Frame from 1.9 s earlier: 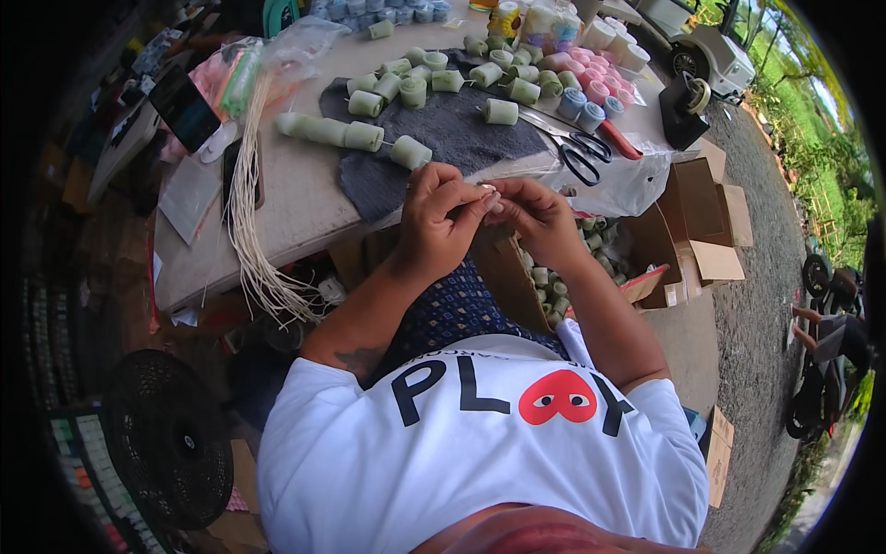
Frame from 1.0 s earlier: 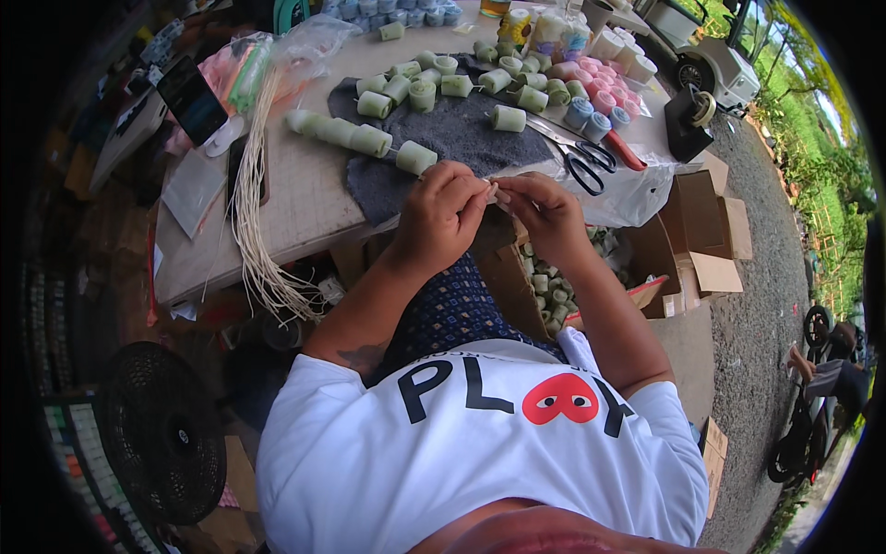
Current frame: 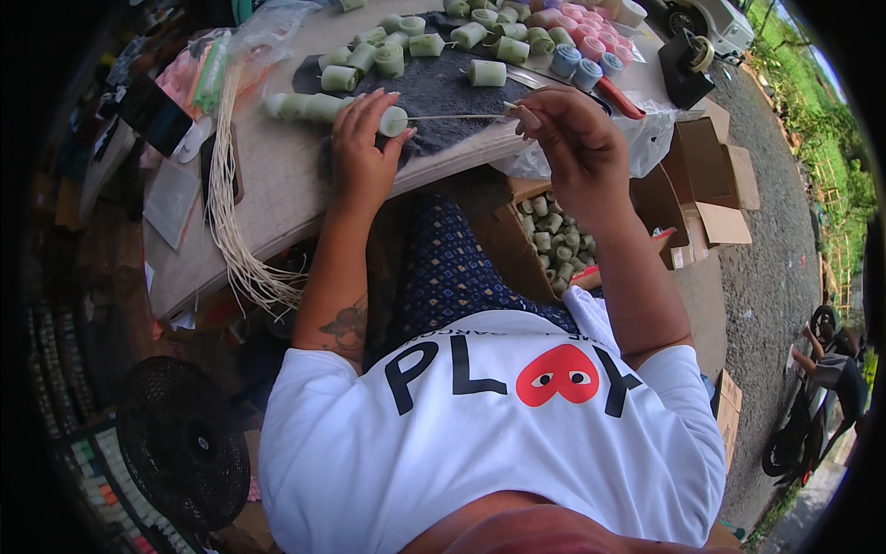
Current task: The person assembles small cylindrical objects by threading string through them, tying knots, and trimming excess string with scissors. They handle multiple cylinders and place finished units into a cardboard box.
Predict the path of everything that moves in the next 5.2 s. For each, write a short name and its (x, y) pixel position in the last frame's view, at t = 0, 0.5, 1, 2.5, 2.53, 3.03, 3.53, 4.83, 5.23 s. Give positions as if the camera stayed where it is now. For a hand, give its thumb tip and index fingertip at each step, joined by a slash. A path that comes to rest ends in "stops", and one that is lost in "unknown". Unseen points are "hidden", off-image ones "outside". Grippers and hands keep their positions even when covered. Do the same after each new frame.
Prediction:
pale green candle: (390, 122) (412, 115) (535, 125) (509, 126) (509, 126) (512, 123) (507, 129) (506, 125) (495, 125)
white wick string: (457, 118) (478, 118) (423, 113) (407, 132) stops
left hand: (408, 129)/(394, 91) (411, 133)/(417, 95) (531, 144)/(537, 103) (507, 141)/(513, 100) (506, 141)/(514, 101) (512, 142)/(516, 98) (518, 154)/(502, 103) (522, 152)/(505, 102) (512, 161)/(485, 93)
right hand: (521, 117)/(519, 109) (543, 124)/(539, 121) (556, 140)/(561, 127) (538, 149)/(530, 128) (538, 150)/(530, 128) (538, 136)/(534, 123) (540, 134)/(539, 125) (535, 116)/(515, 103) (494, 151)/(506, 100)

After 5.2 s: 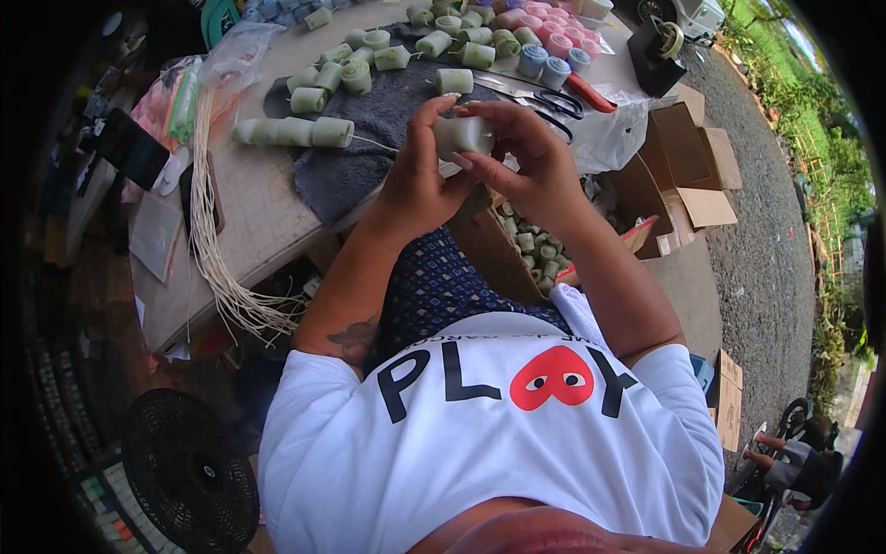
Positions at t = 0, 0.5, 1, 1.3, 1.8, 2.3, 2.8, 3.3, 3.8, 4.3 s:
black-handled scissors: (537, 98) (537, 98) (537, 98) (537, 98) (539, 113) (721, 189) (660, 156) (498, 205) (478, 142) (476, 138)
pale green candle: (462, 136) (454, 132) (447, 122) (420, 131) (464, 148) (483, 149) (482, 144) (412, 69) (428, 72) (432, 70)
white wick string: (377, 143) (365, 140) (361, 139) (361, 142) (374, 144) (376, 144) (377, 143) (405, 142) (410, 135) (414, 146)
left hand: (484, 168)/(452, 102) (448, 155)/(442, 110) (446, 150)/(431, 96) (450, 146)/(435, 114) (494, 160)/(473, 136) (498, 159)/(484, 137) (493, 152)/(477, 130) (439, 66)/(404, 88) (462, 68)/(415, 71) (461, 64)/(415, 65)
right hand: (464, 161)/(474, 108) (459, 154)/(472, 102) (451, 150)/(462, 102) (509, 103)/(506, 84) (567, 139)/(553, 106) (605, 181)/(669, 112) (582, 167)/(644, 102) (505, 225)/(487, 205) (471, 149)/(460, 151) (466, 149)/(467, 146)

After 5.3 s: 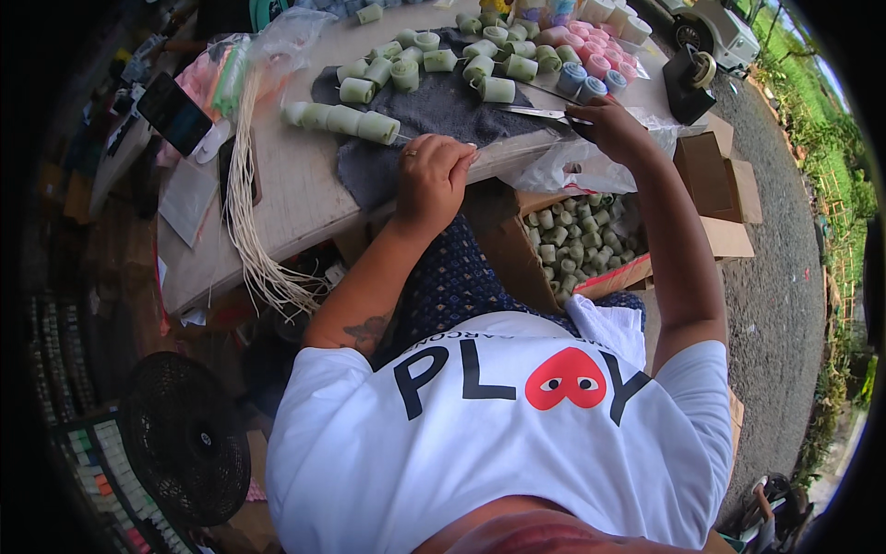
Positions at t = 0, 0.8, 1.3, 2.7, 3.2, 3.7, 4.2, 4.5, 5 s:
pale green candle: (378, 129) (349, 75) (332, 43) (478, 121) (486, 125) (513, 131) (493, 127) (493, 127) (499, 136)
pale green candle: (343, 120) (343, 120) (310, 60) (430, 110) (442, 120) stops
pale green candle: (317, 116) (317, 116) (306, 72) (393, 117) stops
white wick string: (407, 137) (431, 129) (344, 26) (524, 129) (536, 142) (551, 143) (561, 149) (564, 148) (545, 150)
left hand: (469, 153)/(468, 151) (428, 154)/(420, 121) (334, 71)/(309, 47) (480, 135)/(482, 102) (496, 152)/(504, 110) (516, 149)/(520, 116) (561, 159)/(577, 140) (560, 144)/(560, 138) (508, 150)/(521, 113)
right hand: (581, 126)/(567, 107) (455, 124)/(444, 123) outside (560, 148)/(557, 139) (572, 153)/(571, 147) (578, 148)/(575, 145) (573, 156)/(565, 154) (572, 151)/(560, 153) (581, 158)/(575, 157)

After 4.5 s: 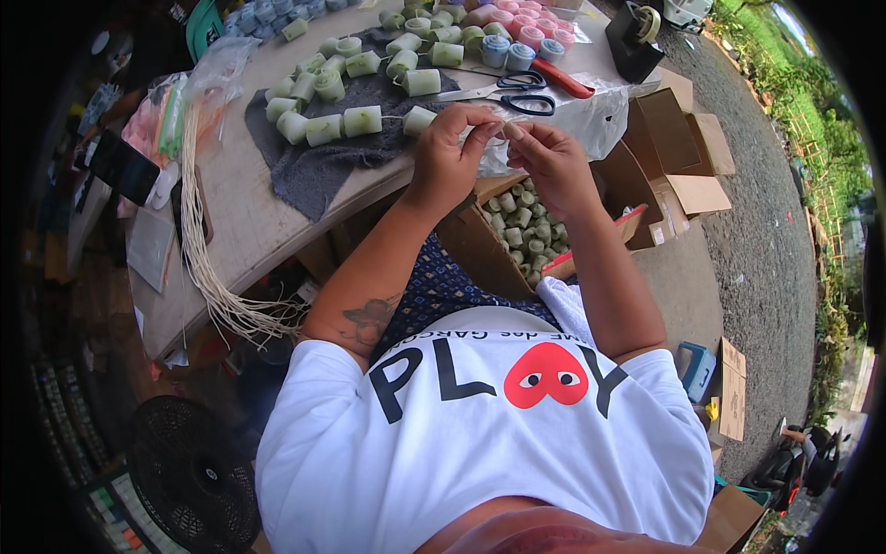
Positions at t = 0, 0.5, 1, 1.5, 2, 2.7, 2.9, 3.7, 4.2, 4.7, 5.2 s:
pale green candle: (419, 122) (430, 129) (430, 119) (470, 116) (515, 117) (508, 117) (499, 117) (500, 119) (489, 117) (470, 124) (422, 126)
white wick string: (498, 129) (477, 135) (483, 134) (507, 128) (406, 124) (405, 128) (401, 131) (396, 133) (397, 135) hidden hidden
left hand: (493, 126)/(492, 120) (444, 141)/(450, 101) (446, 130)/(448, 99) (488, 140)/(479, 90) (525, 141)/(526, 94) (517, 142)/(506, 93) (508, 141)/(494, 93) (509, 142)/(502, 92) (501, 142)/(491, 95) (478, 144)/(468, 101) (442, 141)/(429, 102)
right hand: (508, 131)/(497, 135) (518, 137)/(513, 136) (540, 151)/(544, 141) (539, 139)/(542, 131) (543, 141)/(553, 132) (538, 139)/(550, 130) (534, 142)/(543, 131) (532, 145)/(531, 131) (521, 108)/(502, 99) (498, 100)/(482, 93) (531, 103)/(514, 84)

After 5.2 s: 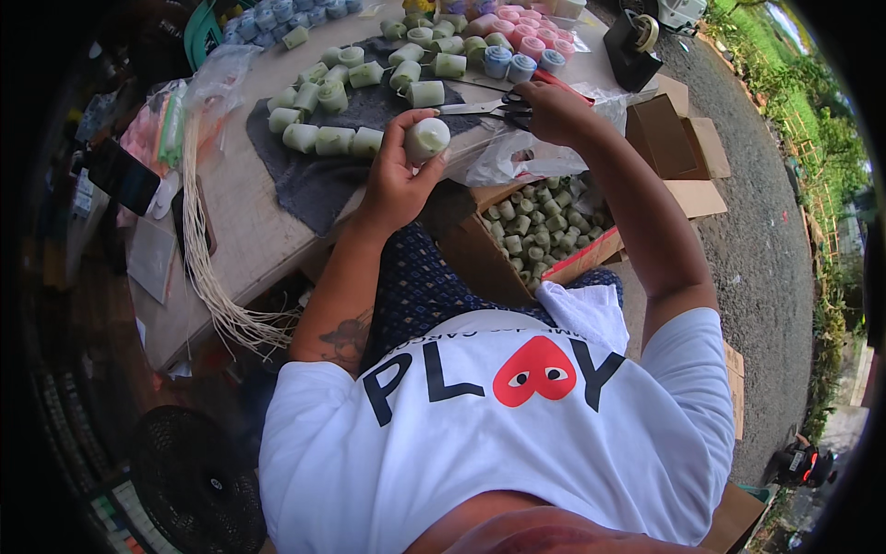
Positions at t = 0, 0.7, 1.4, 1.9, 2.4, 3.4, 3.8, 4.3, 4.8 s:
black-handled scissors: (501, 108) (647, 127) (559, 119) (470, 192) (451, 164) (517, 105) stops
pale green candle: (426, 138) (462, 138) (456, 136) (397, 96) (397, 93) (374, 87) stops
white wick string: hidden (398, 147) (413, 129) (424, 117) (418, 113) (424, 150) (418, 136) (412, 136) (445, 126)
left hand: (446, 153)/(433, 114) (481, 148)/(462, 120) (474, 146)/(456, 120) (373, 76)/(399, 74) (373, 71)/(386, 64) outside/(514, 497) (393, 159)/(403, 113) (382, 156)/(379, 120) (442, 133)/(436, 126)
right hand: (532, 113)/(515, 94) (562, 146)/(595, 72) (515, 150)/(537, 88) (492, 197)/(451, 214) (451, 163)/(434, 183) (485, 140)/(473, 113) (447, 121)/(433, 117) (439, 107)/(430, 100) (455, 137)/(450, 129)

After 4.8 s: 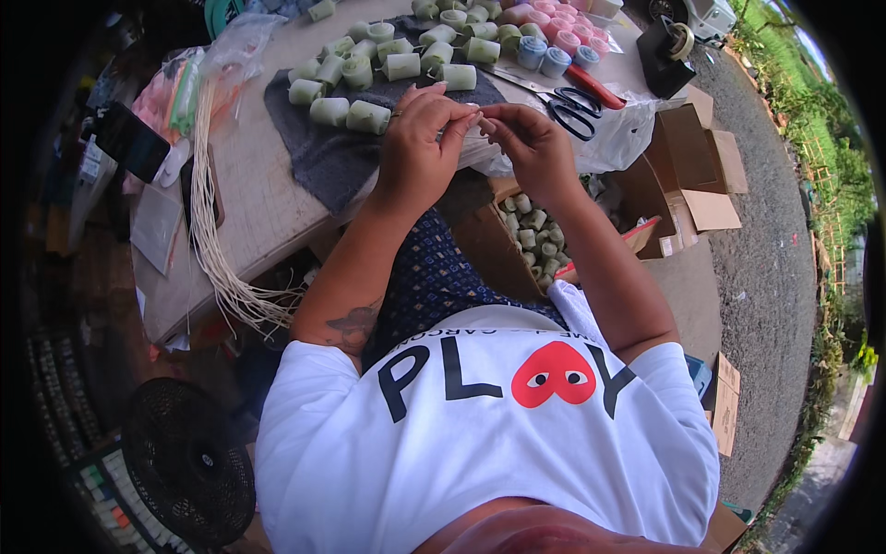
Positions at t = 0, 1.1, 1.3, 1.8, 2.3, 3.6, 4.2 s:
white wick string: (475, 112) (482, 126) (487, 134) (462, 139) (458, 129) stops
left hand: (472, 119)/(466, 110) (476, 126)/(479, 127) (480, 137)/(481, 137) (453, 124)/(459, 121) (445, 119)/(459, 124) (448, 116)/(442, 129) (453, 112)/(442, 130)
right hand: (485, 124)/(479, 115) (490, 136)/(487, 130) (500, 128)/(498, 117) (470, 142)/(461, 148) (463, 139)/(462, 132) (490, 144)/(489, 131) (468, 135)/(462, 124)

